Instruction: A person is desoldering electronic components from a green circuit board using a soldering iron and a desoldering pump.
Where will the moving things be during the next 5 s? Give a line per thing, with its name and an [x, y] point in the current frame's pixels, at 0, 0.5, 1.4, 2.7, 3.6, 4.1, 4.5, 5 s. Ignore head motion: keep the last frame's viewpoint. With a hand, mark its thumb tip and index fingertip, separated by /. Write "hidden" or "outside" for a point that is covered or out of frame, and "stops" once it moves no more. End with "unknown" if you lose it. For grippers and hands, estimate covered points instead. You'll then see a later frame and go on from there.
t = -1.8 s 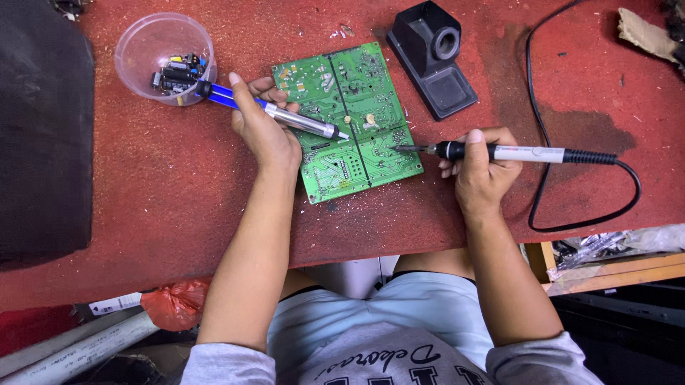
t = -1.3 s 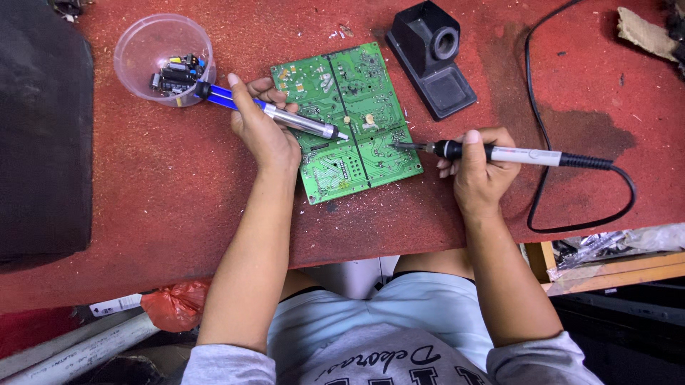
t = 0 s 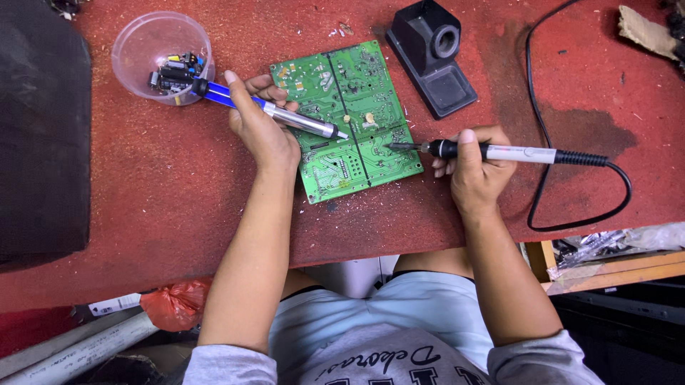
blue and silver desoldering pump: [270, 110] [270, 110] [270, 111] [270, 111] [297, 113] [298, 113] stops
left hand: [227, 77]/[265, 80] [228, 76]/[266, 80] [226, 78]/[265, 81] [227, 79]/[265, 80] [261, 78]/[303, 82] [262, 79]/[305, 83] [279, 81]/[320, 85] [211, 107]/[296, 94]

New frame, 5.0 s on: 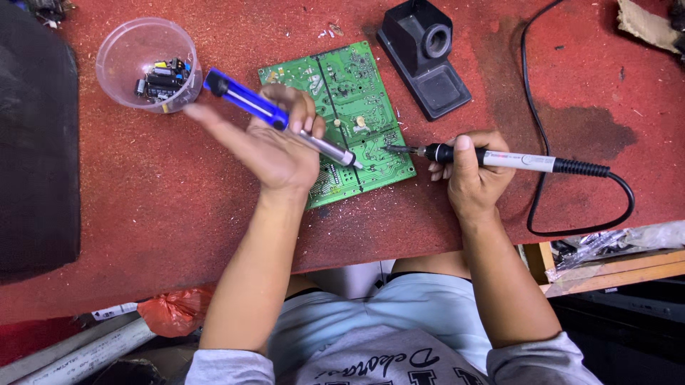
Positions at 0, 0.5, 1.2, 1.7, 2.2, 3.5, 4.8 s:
blue and silver desoldering pump: [287, 123] [267, 128] [297, 111] [324, 98] [362, 94] [259, 85] [263, 89]
white and black soldering iron: [496, 159] [498, 160] [496, 157] [494, 166] [522, 166] [492, 161] [495, 157]
left hand: [189, 120]/[278, 103] [196, 91]/[247, 40] [255, 88]/[261, 47] [316, 88]/[303, 45] [383, 94]/[361, 44] [243, 55]/[229, 29] [218, 62]/[229, 39]
right hand: [463, 138]/[450, 143] [466, 139]/[463, 149] [466, 138]/[454, 143] [462, 145]/[458, 154] [496, 141]/[492, 153] [461, 141]/[457, 152] [469, 140]/[473, 137]

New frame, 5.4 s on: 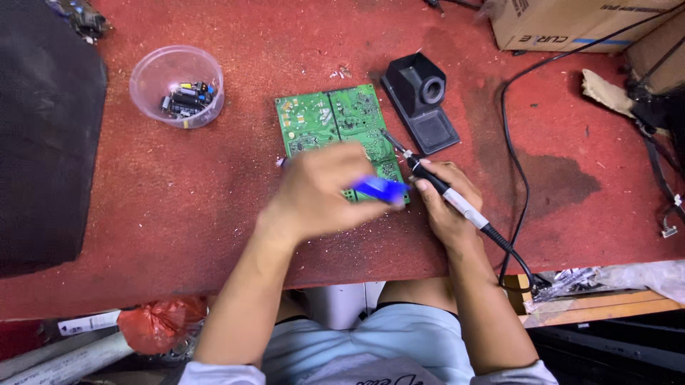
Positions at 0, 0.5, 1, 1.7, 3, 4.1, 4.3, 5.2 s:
green circuit board: [340, 150] [338, 135] [331, 126] [334, 118] [331, 130] [345, 165] stops
blue and silver desoldering pump: [342, 179] [299, 191] [278, 135] [280, 121] [273, 140] [304, 203] [245, 104] [249, 131]
white and black soldering iron: [445, 192] [466, 178] [422, 137] [423, 141] [425, 142] [473, 153] [480, 112] [427, 109]
left hand: [401, 201]/[373, 189] [333, 194]/[338, 194] [326, 140]/[321, 139] [330, 124]/[322, 123] [317, 140]/[311, 141] [343, 195]/[333, 188] [279, 83]/[262, 104] [276, 108]/[269, 118]
right hand: [417, 179]/[423, 164] [437, 165]/[450, 139] [366, 150]/[416, 94] [375, 137]/[412, 110] [375, 144]/[406, 110] [452, 137]/[443, 112] [503, 96]/[451, 86] [403, 100]/[401, 110]

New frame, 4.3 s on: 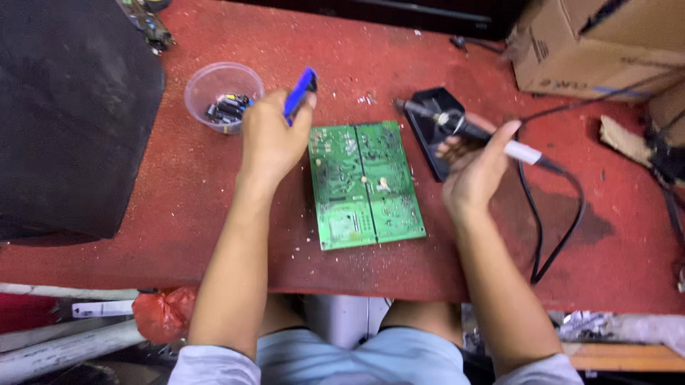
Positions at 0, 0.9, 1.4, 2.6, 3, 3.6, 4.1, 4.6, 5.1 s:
blue and silver desoldering pump: [281, 115] [280, 141] [281, 133] [254, 117] [257, 120] [262, 124] stops
white and black soldering iron: [495, 142] [445, 135] [439, 140] [434, 149] [452, 185] [455, 208] [455, 205] [460, 202] [466, 198]
left hand: [313, 100]/[297, 117] [307, 123]/[300, 132] [305, 117]/[301, 121] [240, 79]/[268, 87] [241, 81]/[270, 88] stops
right hand: [517, 129]/[469, 116] [424, 126]/[420, 135] [417, 133]/[417, 143] [411, 146]/[414, 155] [425, 177]/[428, 186] [432, 196]/[435, 205] [433, 195]/[436, 203] [439, 191]/[442, 202] [448, 186]/[449, 196]

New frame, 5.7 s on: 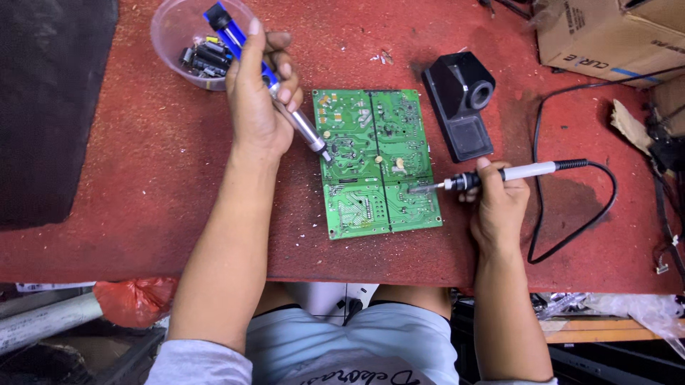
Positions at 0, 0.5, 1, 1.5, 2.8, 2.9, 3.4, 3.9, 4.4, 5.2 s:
blue and silver desoldering pump: [271, 84] [286, 84] [322, 88] [328, 85] [323, 80] [322, 80] [321, 81] [318, 81] [321, 82] [326, 84]
white and black soldering iron: [503, 174] [511, 169] [520, 183] [525, 166] [500, 158] [497, 159] [534, 140] [523, 121] [501, 140] [508, 150]
left hand: [255, 28]/[286, 40] [267, 33]/[302, 47] [329, 62]/[344, 57] [352, 87]/[350, 47] [340, 68]/[339, 34] [340, 69]/[339, 33] [331, 64]/[332, 29] [329, 65]/[328, 30] [331, 66]/[332, 33] [335, 67]/[337, 37]
right hand: [483, 160]/[483, 175] [496, 153]/[495, 168] [501, 162]/[501, 174] [507, 150]/[506, 167] [481, 156]/[486, 151] [480, 158]/[486, 149] [537, 133]/[534, 131] [505, 113]/[510, 114] [493, 129]/[493, 131] [498, 141]/[499, 144]

